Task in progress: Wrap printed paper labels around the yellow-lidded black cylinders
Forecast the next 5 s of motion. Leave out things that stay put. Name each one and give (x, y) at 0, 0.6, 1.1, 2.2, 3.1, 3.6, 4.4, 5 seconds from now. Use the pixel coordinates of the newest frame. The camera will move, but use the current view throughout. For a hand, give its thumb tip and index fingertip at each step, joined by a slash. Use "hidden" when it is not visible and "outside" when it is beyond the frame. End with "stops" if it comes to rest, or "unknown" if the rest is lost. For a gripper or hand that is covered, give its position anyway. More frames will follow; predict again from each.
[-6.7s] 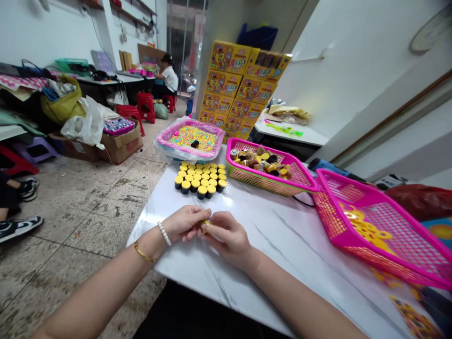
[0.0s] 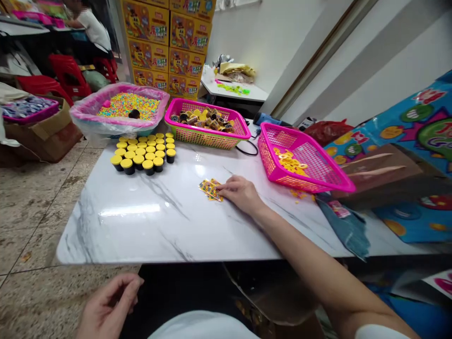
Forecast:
printed yellow label sleeve: hidden (162, 199) (142, 197) (139, 195) (138, 188) (143, 183) (133, 184) (133, 167)
yellow-lidded black cylinder: (158, 164) (158, 164) (158, 164) (158, 164) (158, 164) (161, 167) (143, 177) (145, 164)
left hand: (140, 279)/(139, 282) (166, 203)/(166, 211) (119, 205)/(129, 216) (131, 199)/(134, 206) (136, 180)/(136, 191) (139, 181)/(141, 185) (129, 184)/(126, 183) (142, 170)/(143, 165)
right hand: (221, 187)/(219, 185) (171, 202)/(169, 196) (134, 187)/(145, 202) (142, 191)/(145, 204) (153, 171)/(152, 172) (161, 171)/(159, 165) (142, 174)/(148, 171) (146, 173)/(144, 156)

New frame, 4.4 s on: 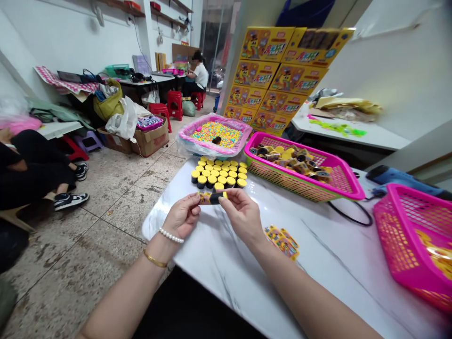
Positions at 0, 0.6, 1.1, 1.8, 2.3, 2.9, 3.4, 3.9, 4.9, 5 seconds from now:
printed yellow label sleeve: (204, 199) (216, 188) (224, 189) (224, 198) (225, 197) (224, 201) (284, 158) hidden hidden hidden
yellow-lidded black cylinder: (218, 198) (227, 189) (231, 191) (229, 200) (229, 200) (226, 204) (285, 159) hidden hidden hidden
left hand: (201, 197)/(199, 196) (226, 195)/(221, 187) (229, 190)/(228, 188) (228, 187)/(229, 201) (229, 185)/(226, 203) (229, 186)/(224, 206) (230, 192)/(232, 205) (241, 210)/(233, 217) (232, 192)/(223, 198) (233, 194)/(222, 201)
right hand: (219, 196)/(222, 193) (226, 198)/(227, 182) (233, 198)/(232, 189) (233, 198)/(234, 196) (234, 198)/(234, 194) (229, 203)/(227, 202) (277, 164)/(280, 157) (279, 230)/(278, 237) (228, 190)/(230, 184) (229, 190)/(229, 198)

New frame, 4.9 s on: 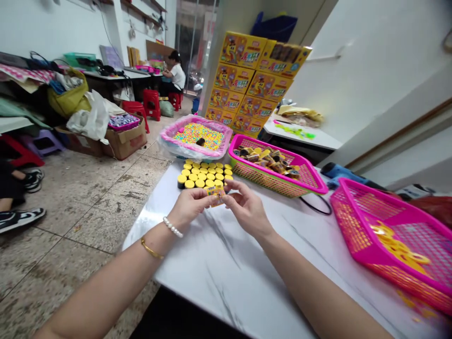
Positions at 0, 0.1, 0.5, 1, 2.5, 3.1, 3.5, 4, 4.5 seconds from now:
printed yellow label sleeve: (215, 191) (218, 199) (228, 196) (223, 199) (211, 194) (216, 195) (216, 192) (215, 200) (217, 203)
yellow-lidded black cylinder: hidden hidden hidden hidden (226, 192) (227, 194) (231, 193) (225, 201) (223, 203)
left hand: (225, 197)/(215, 204) (225, 199)/(214, 207) (224, 191)/(217, 203) (223, 189)/(212, 205) (207, 190)/(208, 191) (221, 190)/(213, 196) (215, 187)/(206, 191) (227, 203)/(222, 196) (226, 198)/(220, 202)
right hand: (220, 195)/(220, 188) (220, 195)/(219, 202) (236, 189)/(234, 204) (232, 195)/(232, 209) (230, 190)/(229, 188) (226, 196)/(234, 191) (230, 197)/(237, 189) (222, 208)/(225, 199) (224, 209)/(224, 201)

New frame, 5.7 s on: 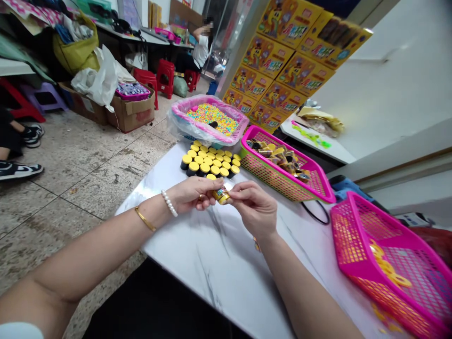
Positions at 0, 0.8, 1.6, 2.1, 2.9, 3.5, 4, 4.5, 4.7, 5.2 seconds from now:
printed yellow label sleeve: hidden hidden hidden hidden (258, 228) (239, 198) (221, 185) (218, 189) (238, 183) (231, 187)
left hand: (232, 179)/(223, 196) (231, 177)/(219, 194) (225, 174)/(222, 193) (227, 175)/(217, 198) (236, 195)/(229, 204) (239, 190)/(229, 201) (225, 177)/(216, 183) (223, 177)/(215, 180) (223, 173)/(215, 180) (232, 181)/(223, 188)
right hand: (227, 198)/(230, 198) (222, 202)/(223, 193) (226, 196)/(226, 184) (224, 196)/(227, 191) (265, 226)/(263, 225) (252, 203)/(251, 208) (230, 181)/(229, 193) (225, 189)/(217, 194) (238, 181)/(231, 188) (239, 183)/(232, 198)

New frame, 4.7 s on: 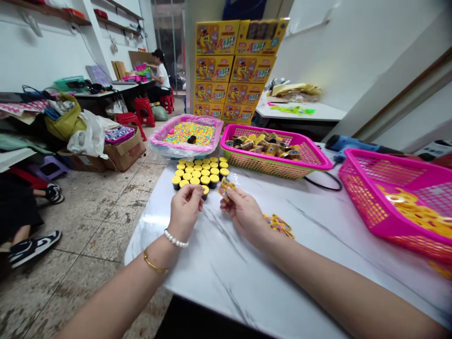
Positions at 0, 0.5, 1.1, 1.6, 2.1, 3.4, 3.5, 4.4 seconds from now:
printed yellow label sleeve: (226, 189) (219, 196) (204, 188) (198, 189) (201, 192) (205, 199) (205, 200) (211, 204)
yellow-lidded black cylinder: (205, 191) (205, 191) (205, 191) (215, 192) (216, 191) (217, 198) (217, 199) (216, 204)
left hand: (206, 186)/(204, 194) (214, 191)/(213, 199) (200, 186)/(196, 189) (198, 184)/(193, 189) (201, 190)/(198, 190) (215, 196)/(211, 199) (217, 199)/(212, 199) (214, 193)/(208, 203)
right hand: (224, 188)/(223, 195) (224, 190)/(226, 206) (215, 195)/(209, 188) (213, 198)/(215, 190) (217, 195)/(216, 185) (218, 203)/(217, 188) (221, 203)/(219, 199) (216, 205)/(213, 197)

